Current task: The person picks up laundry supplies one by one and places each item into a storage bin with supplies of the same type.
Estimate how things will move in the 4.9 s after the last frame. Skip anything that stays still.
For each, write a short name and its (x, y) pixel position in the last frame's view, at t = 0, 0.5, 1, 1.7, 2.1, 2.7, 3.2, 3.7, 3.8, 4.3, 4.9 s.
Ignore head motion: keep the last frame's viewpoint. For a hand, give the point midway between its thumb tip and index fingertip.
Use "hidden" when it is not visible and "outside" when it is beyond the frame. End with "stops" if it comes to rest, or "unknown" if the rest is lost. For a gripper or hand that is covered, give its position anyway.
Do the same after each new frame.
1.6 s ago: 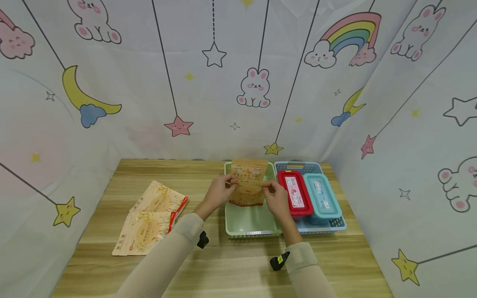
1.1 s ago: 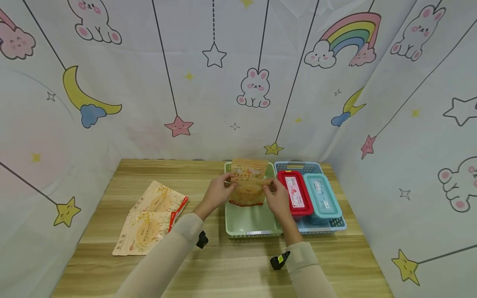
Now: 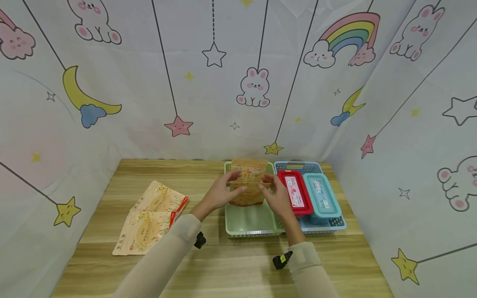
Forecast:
left hand: (240, 178) (236, 171) (234, 170) (226, 172) (213, 176) (193, 173) (176, 170) (159, 177) (157, 177) (145, 185) (141, 200)
right hand: (258, 179) (259, 174) (257, 174) (251, 176) (244, 176) (232, 173) (218, 171) (202, 171) (199, 171) (189, 173) (181, 179)

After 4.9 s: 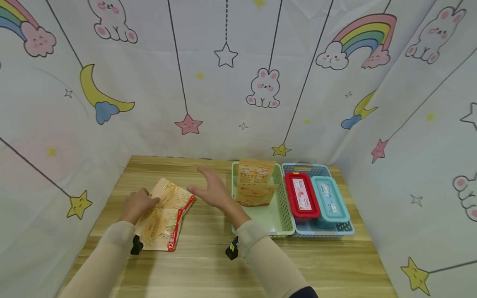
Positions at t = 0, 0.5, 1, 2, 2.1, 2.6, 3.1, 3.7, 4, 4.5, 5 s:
orange laundry supply pouch with red base: (169, 198) (168, 196) (174, 194) (178, 194) (179, 193) (184, 190) (189, 191) (190, 194) (191, 197) (194, 195) (198, 189)
left hand: (150, 196) (152, 200) (155, 195) (157, 190) (158, 187) (166, 176) (173, 175) (175, 185) (177, 186) (179, 183) (179, 179)
right hand: (189, 176) (188, 182) (192, 191) (196, 197) (196, 196) (198, 187) (202, 182) (200, 186) (202, 186) (205, 187) (206, 183)

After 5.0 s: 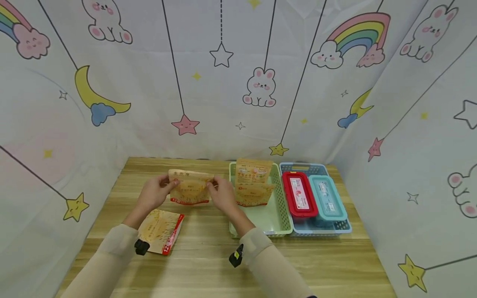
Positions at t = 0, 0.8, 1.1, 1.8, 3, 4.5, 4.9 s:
orange laundry supply pouch with red base: (191, 188) (195, 183) (198, 182) (208, 183) (236, 187) (257, 196) (256, 200)
left hand: (177, 180) (181, 176) (183, 177) (193, 177) (219, 182) (242, 192) (243, 195)
right hand: (203, 183) (208, 180) (212, 178) (222, 178) (248, 180) (270, 190) (269, 195)

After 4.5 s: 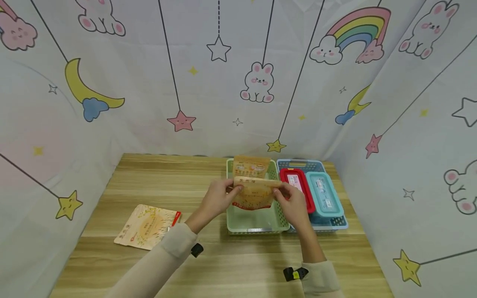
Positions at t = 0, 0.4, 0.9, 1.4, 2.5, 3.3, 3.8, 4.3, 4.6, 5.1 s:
left hand: (239, 189) (240, 192) (239, 193) (237, 193) (236, 198) (236, 194) (234, 192) (229, 188) (230, 183) unknown
right hand: (268, 187) (266, 192) (265, 193) (263, 194) (263, 197) (263, 196) (264, 195) (265, 192) (264, 190) (260, 192)

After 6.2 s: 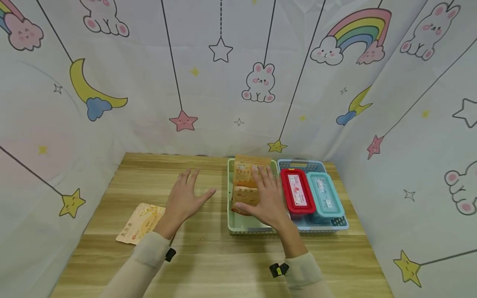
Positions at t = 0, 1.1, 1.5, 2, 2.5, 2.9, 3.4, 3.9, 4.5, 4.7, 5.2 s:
orange laundry supply pouch with red base: (144, 223) (144, 223) (144, 223) (144, 223) (157, 227) (161, 227) (158, 226) (160, 224) (169, 218) (172, 218) (177, 216)
left hand: (204, 178) (154, 193) (138, 203) (134, 209) (142, 214) (148, 209) (136, 217) (135, 215) (148, 203) (153, 199) (160, 196)

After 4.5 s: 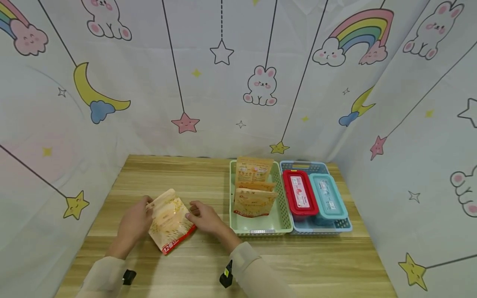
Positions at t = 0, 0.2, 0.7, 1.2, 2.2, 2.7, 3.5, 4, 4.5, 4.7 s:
orange laundry supply pouch with red base: (170, 221) (173, 221) (177, 219) (180, 217) (182, 207) (184, 200) (187, 197) (193, 193) (201, 189) (204, 185)
left hand: (150, 205) (156, 201) (162, 198) (159, 208) (162, 199) (163, 191) (166, 187) (172, 183) (179, 184) (183, 181)
right hand: (185, 207) (185, 207) (189, 205) (191, 203) (196, 195) (198, 191) (202, 186) (208, 183) (215, 180) (220, 177)

